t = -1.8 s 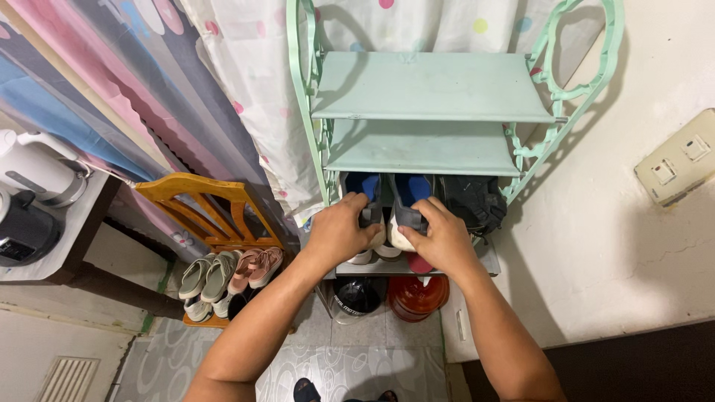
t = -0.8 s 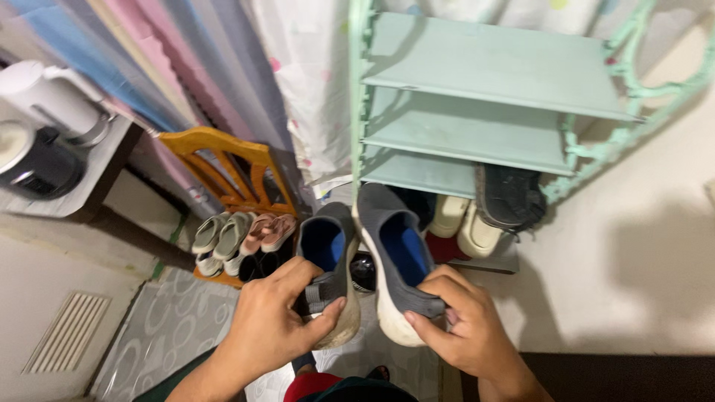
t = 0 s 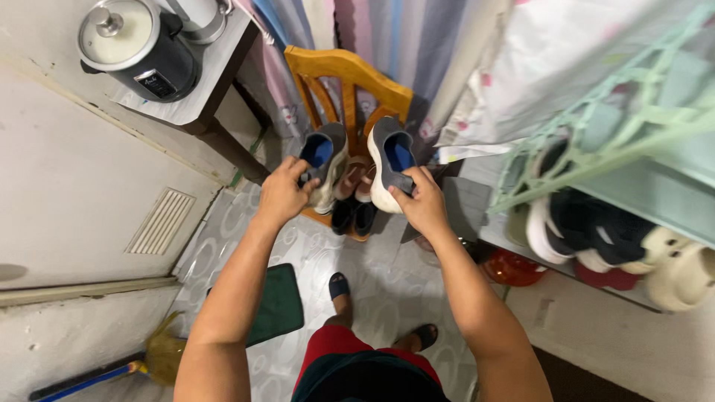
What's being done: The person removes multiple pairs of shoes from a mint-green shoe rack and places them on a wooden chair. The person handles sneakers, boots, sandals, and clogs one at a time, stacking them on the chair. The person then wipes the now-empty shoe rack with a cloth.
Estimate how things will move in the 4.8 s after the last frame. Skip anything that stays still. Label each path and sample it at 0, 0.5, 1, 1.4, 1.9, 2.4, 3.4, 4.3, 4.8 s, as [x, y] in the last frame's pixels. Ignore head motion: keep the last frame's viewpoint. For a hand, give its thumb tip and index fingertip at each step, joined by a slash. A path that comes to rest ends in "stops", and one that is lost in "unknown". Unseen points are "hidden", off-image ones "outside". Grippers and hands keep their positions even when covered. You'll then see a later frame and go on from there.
gray slip-on sneaker with blue insole: [323, 162] [309, 155] [308, 156] [311, 155] [307, 147] [290, 163] stops
gray slip-on sneaker with blue insole: [392, 161] [350, 162] [332, 161] [337, 167] [333, 166] [330, 171] [325, 181] stops
pair of black strap sandals: outside outside outside outside outside outside outside [686, 274] [681, 290]
left hand: [318, 181]/[309, 169] [300, 166]/[297, 156] [300, 177]/[300, 167] [302, 182]/[302, 160] [315, 177]/[309, 148] [388, 179]/[388, 146] [634, 288]/[608, 269] [647, 274]/[629, 262] [631, 297]/[619, 285]
right hand: [390, 189]/[402, 176] [339, 179]/[348, 169] [313, 185]/[320, 177] [320, 196]/[329, 184] [324, 199]/[336, 174] [383, 198]/[392, 173] [701, 313]/outside outside/[711, 288] [706, 303]/[678, 282]

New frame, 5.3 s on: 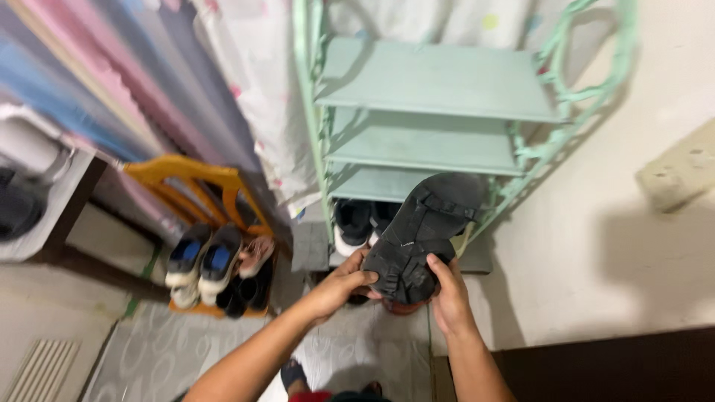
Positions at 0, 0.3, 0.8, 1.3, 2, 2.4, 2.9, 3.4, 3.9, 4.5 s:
pair of black strap sandals: [422, 237] [370, 247] [259, 239] [201, 244] [204, 245] [199, 246] [181, 249] stops
black sneaker with white sole: [351, 226] [351, 226] [351, 226] [351, 226] [351, 226] [351, 226] [351, 226] [351, 226] [328, 227] [333, 221]
black sneaker with white sole: [382, 219] [382, 219] [382, 219] [382, 219] [382, 219] [382, 219] [382, 219] [382, 219] [359, 226] [364, 224]
left hand: [375, 274]/[383, 257] [327, 302]/[334, 279] [233, 280]/[239, 271] [187, 258]/[188, 263] [192, 256]/[180, 260] [188, 253]/[172, 252] [204, 220]/[188, 202] [280, 237]/[277, 212] [330, 256]/[328, 224] [341, 250]/[334, 231]
right hand: [434, 256]/[432, 238] [375, 279]/[382, 246] [268, 259]/[269, 247] [226, 269]/[239, 250] [211, 281]/[229, 263] [213, 275]/[225, 253] [201, 248]/[208, 214] [283, 248]/[285, 224] [342, 245]/[354, 219] [352, 241]/[361, 224]

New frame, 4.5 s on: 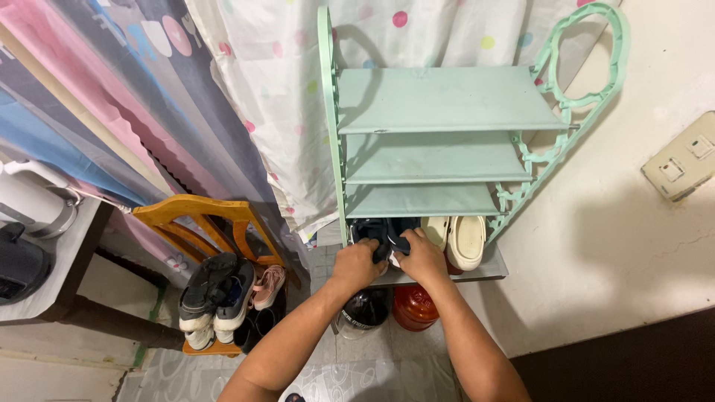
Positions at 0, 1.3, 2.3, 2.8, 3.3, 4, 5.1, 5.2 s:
cream clog: [435, 231] [435, 231] [435, 231] [435, 231] [435, 231] [440, 246] stops
cream clog: [466, 241] [466, 241] [466, 241] [466, 241] [466, 241] [481, 250] [489, 255] [493, 259]
left hand: [386, 265]/[376, 247] [383, 277]/[371, 261] [374, 274]/[365, 260] [376, 271]/[365, 257] [408, 277]/[405, 260] [439, 256]/[443, 267] [439, 255]/[445, 277] [440, 255]/[446, 279]
right hand: [396, 255]/[402, 237] [400, 267]/[409, 243] [399, 262]/[410, 256] [391, 260]/[404, 253] [457, 245]/[462, 233] [489, 263]/[495, 259] [504, 271]/[490, 280] [509, 278]/[496, 283]

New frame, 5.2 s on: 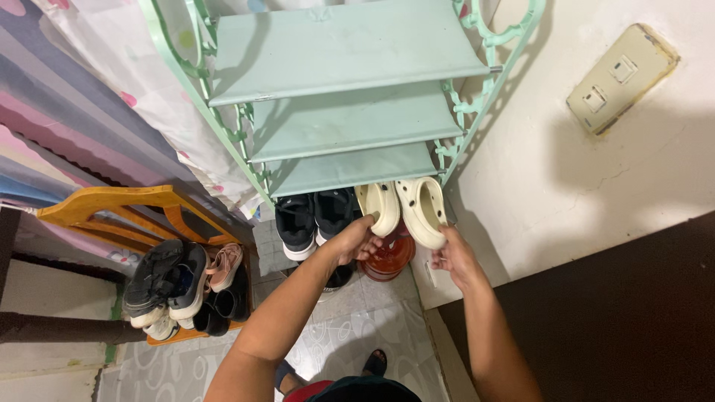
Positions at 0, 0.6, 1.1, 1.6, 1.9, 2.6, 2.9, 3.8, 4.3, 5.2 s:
cream clog: [380, 208] [377, 233] [310, 248] [182, 297] [186, 310] [201, 249] [201, 247] [202, 249] [191, 252] [96, 265]
cream clog: [423, 211] [446, 246] [380, 239] [217, 277] [227, 295] [216, 244] [216, 247] [230, 250] [224, 255] [144, 243]
left hand: [376, 214]/[384, 238] [373, 261]/[380, 284] [329, 295]/[343, 310] [224, 321]/[240, 324] [219, 331]/[230, 338] [199, 270]/[205, 290] [198, 270]/[203, 288] [212, 269]/[194, 259] [206, 260]/[201, 260] [89, 293]/[86, 288]
right hand: [441, 228]/[432, 234] [490, 253]/[481, 237] [461, 256]/[446, 229] [294, 284]/[289, 268] [276, 303]/[278, 293] [234, 262]/[242, 257] [233, 259]/[245, 255] [243, 258]/[259, 252] [245, 269]/[251, 256] [187, 234]/[198, 230]

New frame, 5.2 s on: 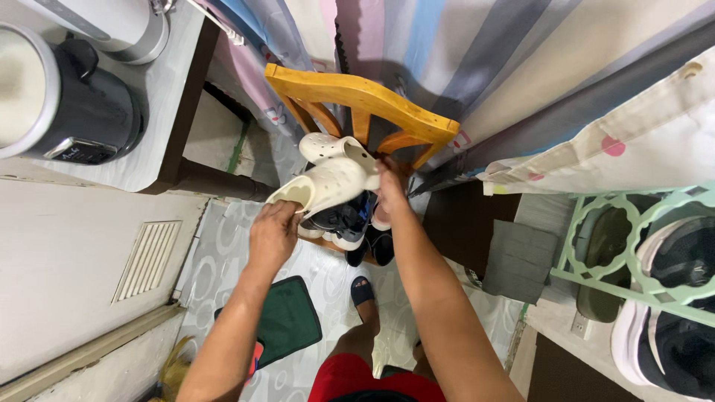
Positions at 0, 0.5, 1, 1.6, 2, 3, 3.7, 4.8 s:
cream clog: [338, 153] [346, 159] [347, 167] [335, 166] stops
black sneaker with white sole: [659, 313] [659, 313] [659, 313] [659, 313] [659, 313] [631, 315] [681, 374] outside
left hand: [300, 216]/[298, 208] [297, 192]/[306, 179] [315, 212]/[317, 182] [464, 293]/[474, 252] [608, 382]/[645, 339] [668, 388]/[661, 361] outside outside
right hand: [379, 161]/[385, 157] [379, 161]/[396, 156] [362, 200]/[374, 177] [467, 299]/[471, 260] outside/[676, 382] outside outside outside

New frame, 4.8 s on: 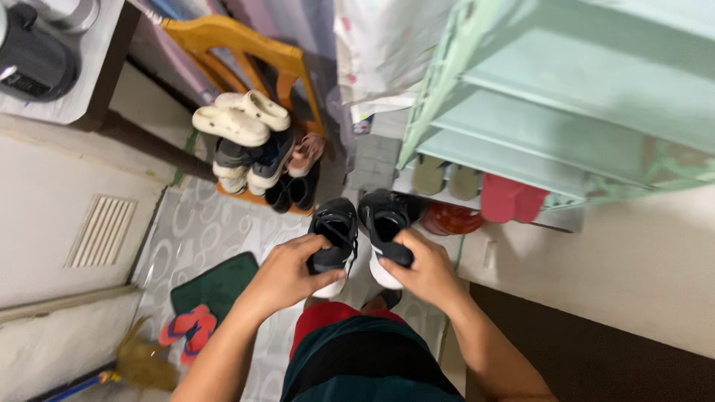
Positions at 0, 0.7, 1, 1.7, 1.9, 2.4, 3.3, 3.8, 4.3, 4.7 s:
black sneaker with white sole: [332, 243] [242, 158] [230, 150] [257, 130] [267, 127] [285, 129] [289, 134] [286, 130] [287, 130] [278, 130]
black sneaker with white sole: [385, 234] [300, 150] [295, 144] [308, 142] [311, 149] [315, 151] [315, 148] [312, 148] hidden hidden
left hand: [342, 276]/[327, 250] [248, 197]/[237, 184] [232, 187]/[222, 176] [258, 159]/[252, 148] [274, 151]/[265, 141] [292, 151]/[284, 138] [290, 170]/[286, 152] [283, 168]/[280, 146] [278, 167]/[276, 148] [277, 159]/[268, 134]
right hand: [383, 261]/[396, 250] [293, 177]/[303, 170] [288, 169]/[297, 162] [298, 176]/[308, 166] [287, 173]/[298, 160] [299, 164]/[310, 154] [312, 158]/[318, 159] [315, 155]/[320, 160] [304, 151]/[310, 153] [302, 156]/[312, 150]

